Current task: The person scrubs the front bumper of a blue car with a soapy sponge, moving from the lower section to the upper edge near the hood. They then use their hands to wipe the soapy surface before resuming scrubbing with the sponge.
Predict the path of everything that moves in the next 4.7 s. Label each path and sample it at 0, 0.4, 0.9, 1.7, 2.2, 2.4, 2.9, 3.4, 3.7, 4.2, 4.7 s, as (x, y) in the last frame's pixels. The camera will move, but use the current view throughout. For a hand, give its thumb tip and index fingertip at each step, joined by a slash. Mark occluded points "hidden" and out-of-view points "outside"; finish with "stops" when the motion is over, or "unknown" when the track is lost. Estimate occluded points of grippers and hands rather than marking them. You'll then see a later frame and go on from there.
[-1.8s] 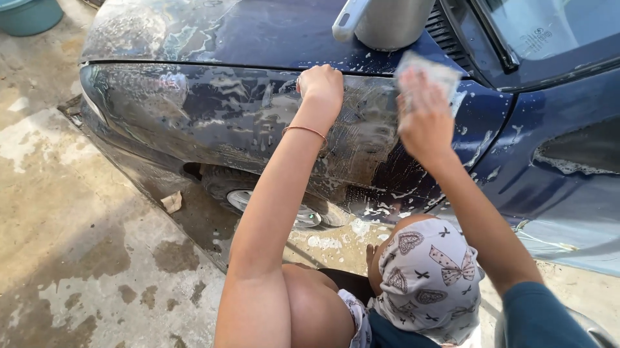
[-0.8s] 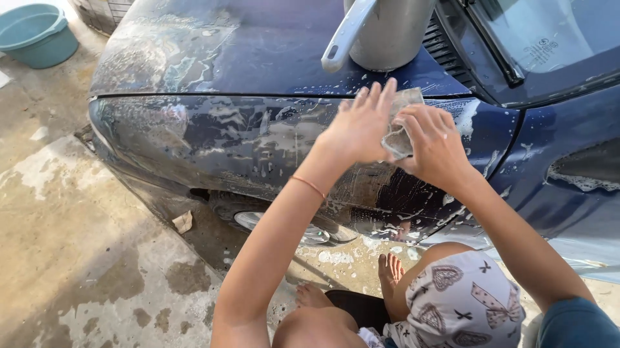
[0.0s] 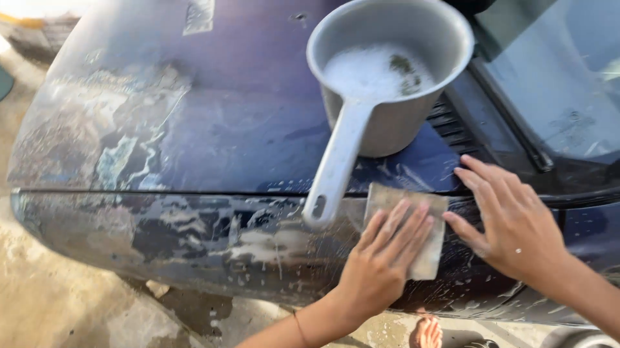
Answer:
flat beige scrubbing pad: (405, 230) (424, 223) (381, 162) (341, 160) (374, 186) (369, 194) (355, 197) (407, 223) (393, 222) (358, 203) (396, 174)
left hand: (395, 246)/(425, 213) (401, 234)/(418, 189) (381, 187)/(387, 153) (354, 174)/(354, 151) (368, 208)/(378, 182) (358, 206)/(360, 179) (361, 219)/(369, 193) (386, 229)/(400, 205) (371, 229)/(386, 209) (356, 218)/(345, 194) (368, 158)/(391, 185)
right hand: (447, 217)/(461, 170) (431, 188)/(441, 141) (421, 155)/(434, 123) (413, 165)/(429, 133) (416, 164)/(433, 132) (415, 164)/(431, 132) (413, 163)/(432, 131) (416, 161)/(433, 130) (418, 161)/(434, 131) (419, 159)/(435, 130) (443, 137)/(416, 151)

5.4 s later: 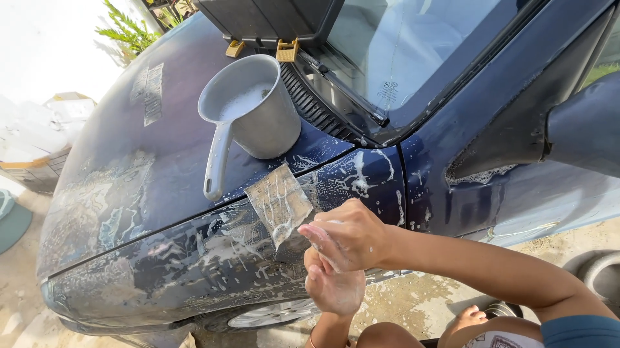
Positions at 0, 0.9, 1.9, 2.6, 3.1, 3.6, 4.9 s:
left hand: (317, 268)/(325, 270) (300, 228)/(317, 255) (298, 263)/(309, 240) (314, 244)/(306, 287) (298, 249)/(294, 288) (301, 247)/(263, 236) (274, 206)/(337, 247)
right hand: (312, 237)/(311, 239) (321, 222)/(322, 232) (311, 251)/(324, 251) (315, 276)/(301, 240) (299, 274)/(296, 237) (295, 266)/(311, 276) outside/(271, 298)

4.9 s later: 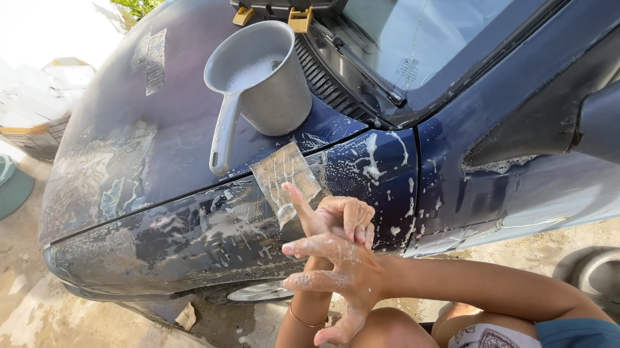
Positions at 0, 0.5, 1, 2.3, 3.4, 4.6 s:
flat beige scrubbing pad: (286, 182) (286, 182) (286, 182) (298, 180) (256, 63) (268, 188)
left hand: (285, 188)/(351, 234) (341, 191)/(373, 233) (321, 185)/(355, 197) (316, 196)/(312, 172) (250, 66)/(255, 68) (280, 203)/(279, 176)
right hand: (323, 338)/(283, 285) (363, 215)/(363, 261) (356, 189)/(356, 237) (348, 136)/(357, 117) (342, 137)/(347, 116) (345, 138)/(352, 115)

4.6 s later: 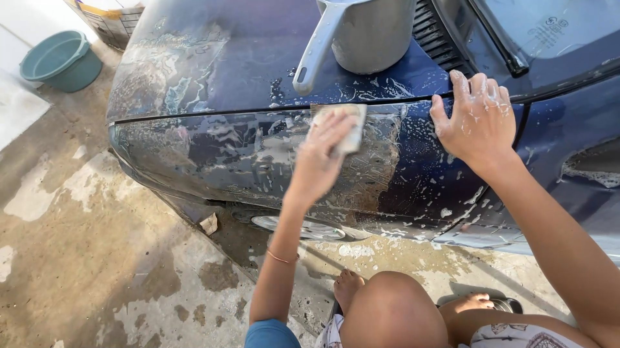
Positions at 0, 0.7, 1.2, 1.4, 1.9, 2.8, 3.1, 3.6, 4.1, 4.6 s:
flat beige scrubbing pad: (338, 128) (353, 114) (343, 107) (399, 130) (404, 150) (344, 126) (337, 125) (396, 179) (336, 174) (293, 139)
left hand: (343, 148)/(354, 118) (384, 141)/(376, 109) (380, 123)/(371, 91) (408, 147)/(410, 115) (414, 180)/(422, 142) (384, 144)/(373, 114) (372, 141)/(364, 114) (407, 181)/(410, 154) (383, 190)/(374, 164) (314, 153)/(309, 128)

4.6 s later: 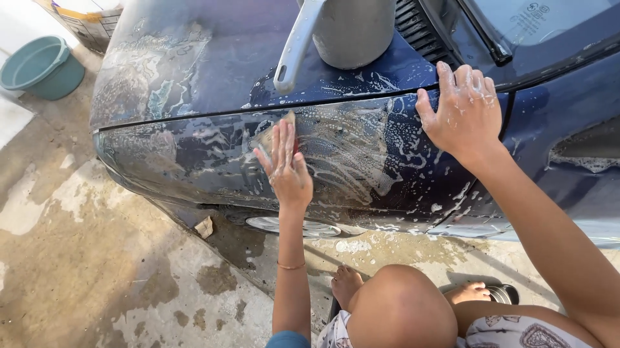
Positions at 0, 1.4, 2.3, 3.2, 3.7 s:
flat beige scrubbing pad: (277, 140) (295, 164) (318, 133) (336, 113) (351, 112)
left hand: (300, 153)/(293, 128) (316, 174)/(293, 159) (331, 144)/(317, 121) (362, 131)/(349, 100) (383, 129)/(374, 98)

